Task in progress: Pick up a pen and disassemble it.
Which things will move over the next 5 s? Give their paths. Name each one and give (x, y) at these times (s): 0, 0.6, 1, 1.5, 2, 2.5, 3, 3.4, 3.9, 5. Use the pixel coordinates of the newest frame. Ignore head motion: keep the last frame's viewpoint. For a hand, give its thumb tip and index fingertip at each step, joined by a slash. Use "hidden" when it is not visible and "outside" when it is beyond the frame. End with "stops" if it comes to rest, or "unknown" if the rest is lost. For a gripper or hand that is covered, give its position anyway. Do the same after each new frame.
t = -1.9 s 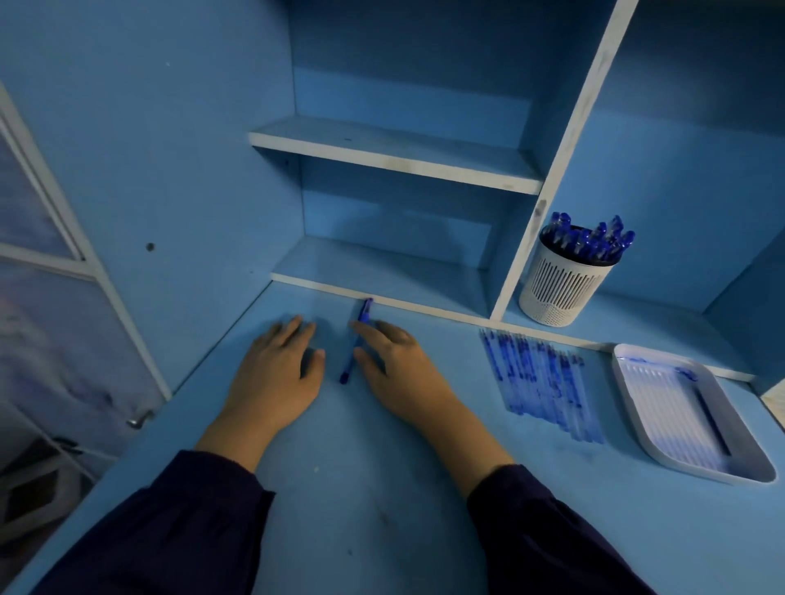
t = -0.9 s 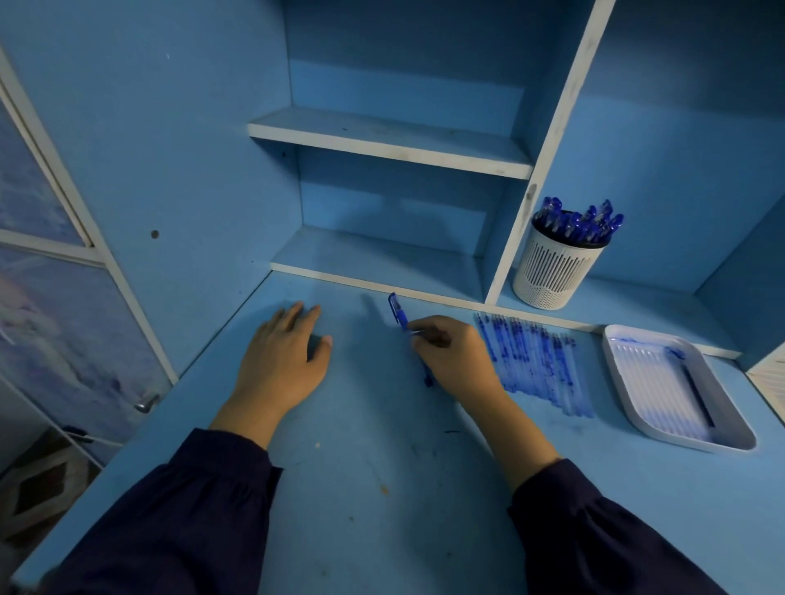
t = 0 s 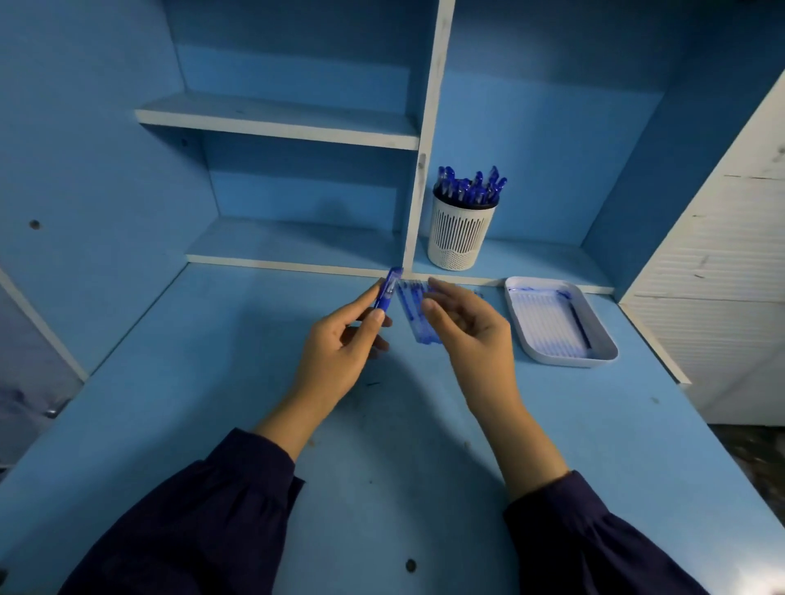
blue pen barrel: (374, 319) (403, 339) (403, 338) (383, 331) (389, 341) (392, 348) (393, 348) (395, 348) (392, 347) (391, 342)
blue pen cap: (389, 287) (423, 323) (427, 318) (429, 345) (422, 356) stops
small metal pen tip: hidden hidden hidden (412, 310) (425, 333) (426, 339) (424, 339) (427, 339) (448, 365) (451, 367)
left hand: (376, 312)/(380, 278) (406, 340)/(414, 322) (400, 344)/(414, 311) (389, 331)/(395, 306) (396, 345)/(408, 327) (398, 346)/(412, 329) (397, 344)/(411, 328) (399, 345)/(411, 329) (399, 343)/(410, 327) (398, 339)/(406, 320)
right hand: (428, 303)/(430, 283) (430, 313)/(425, 311) (438, 304)/(432, 301) (441, 341)/(437, 335) (439, 316)/(433, 338) (431, 331)/(430, 337) (428, 341)/(429, 333) (435, 342)/(431, 336) (451, 365)/(452, 365) (478, 313)/(475, 303)

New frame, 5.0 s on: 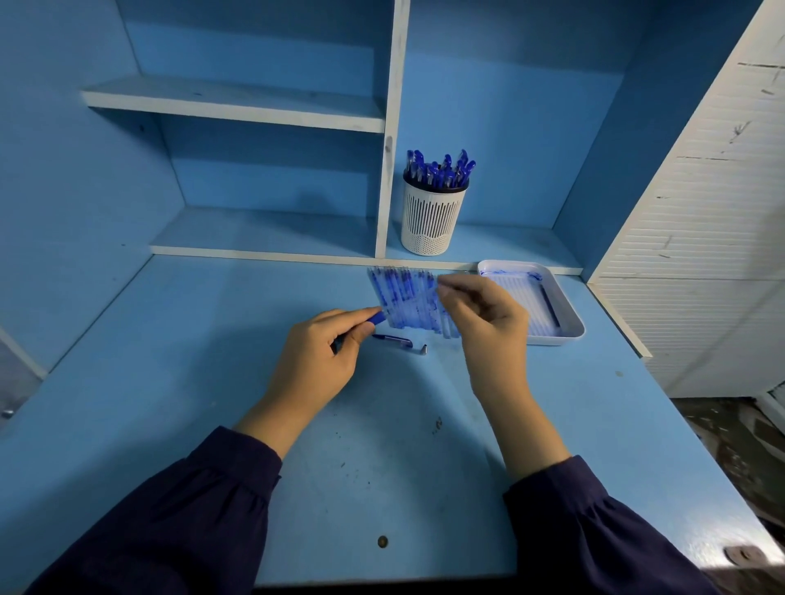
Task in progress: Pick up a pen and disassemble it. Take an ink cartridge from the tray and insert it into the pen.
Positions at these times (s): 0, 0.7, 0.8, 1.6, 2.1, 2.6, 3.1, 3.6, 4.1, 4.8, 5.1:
blue pen barrel: (362, 326) (334, 302) (322, 295) (325, 293) (390, 295) (403, 281) stops
nearly clear ink cartridge: (420, 296) (376, 264) (372, 265) (376, 285) (371, 290) stops
dark blue ink cartridge: (548, 304) (548, 304) (548, 304) (548, 304) (548, 304) (548, 304) (523, 301) (483, 269) (479, 264) (479, 261) (456, 258)
left hand: (368, 323)/(376, 304) (337, 301)/(343, 279) (324, 294)/(329, 272) (327, 292)/(335, 274) (387, 295)/(398, 280) (403, 280)/(412, 265) (405, 285)/(415, 269) (409, 282)/(417, 266) (406, 279)/(415, 263) stops
right hand: (446, 294)/(442, 284) (394, 258)/(387, 243) (381, 261)/(373, 246) (376, 269)/(369, 265) (512, 280)/(508, 270) (536, 302)/(529, 295) (532, 305)/(520, 294) (484, 268)/(488, 255) (482, 261)/(489, 261) (480, 261)/(489, 258) (460, 265)/(458, 259)

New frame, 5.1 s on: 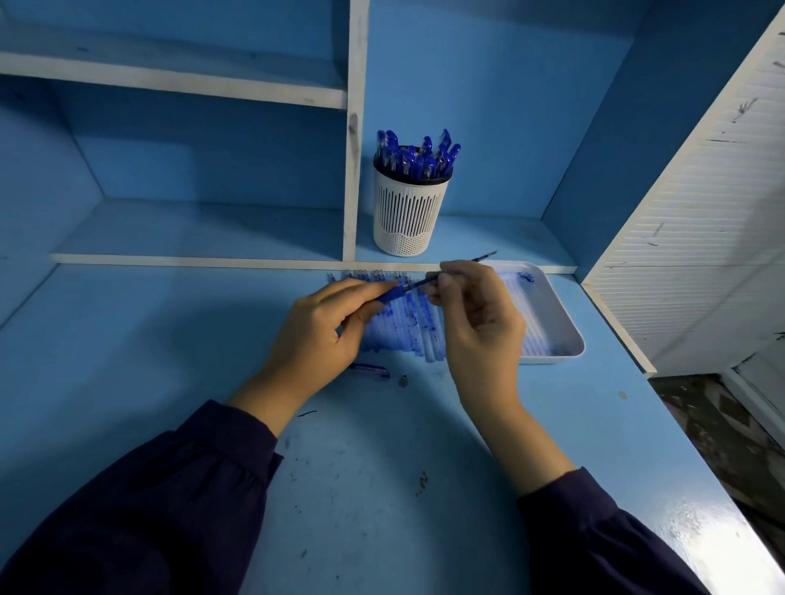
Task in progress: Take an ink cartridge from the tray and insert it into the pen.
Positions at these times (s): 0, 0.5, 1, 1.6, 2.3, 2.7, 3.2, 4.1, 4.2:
blue pen barrel: (379, 301) (371, 310) (352, 329) (345, 346) (352, 355) (355, 360) stops
small metal pen tip: (404, 380) (404, 380) (404, 380) (414, 325) (390, 347) (392, 353) stops
dark blue ink cartridge: (442, 275) (407, 307) (381, 341) (377, 371) hidden hidden hidden hidden hidden
left hand: (375, 299)/(386, 278) (367, 310)/(379, 286) (351, 327)/(363, 304) (342, 345)/(358, 322) (347, 353)/(363, 333) (351, 357)/(366, 337) stops
right hand: (445, 281)/(443, 274) (434, 297)/(428, 288) (415, 339)/(407, 325) (418, 330)/(415, 323) (395, 347)/(390, 347) (396, 347)/(393, 350) (397, 352)/(393, 349) stops

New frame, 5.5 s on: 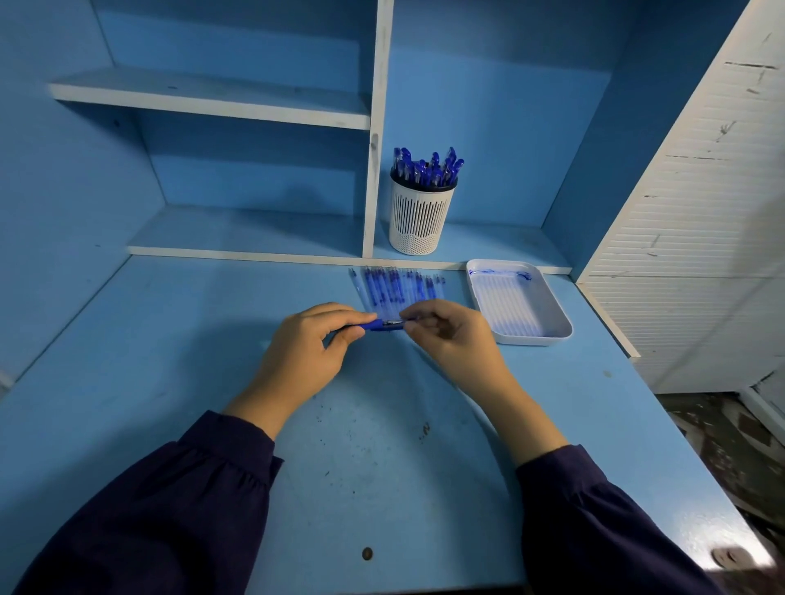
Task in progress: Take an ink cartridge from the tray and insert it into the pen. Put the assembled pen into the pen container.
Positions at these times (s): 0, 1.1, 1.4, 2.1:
blue pen barrel: (362, 326) (460, 186) (469, 110) (439, 174)
blue pen cap: (392, 325) (497, 177) (499, 83) (448, 153)
left hand: (358, 328)/(373, 314) (344, 290)/(332, 273) stops
right hand: (408, 325)/(402, 320) (502, 184)/(508, 175) (511, 92)/(511, 79) (456, 171)/(444, 163)

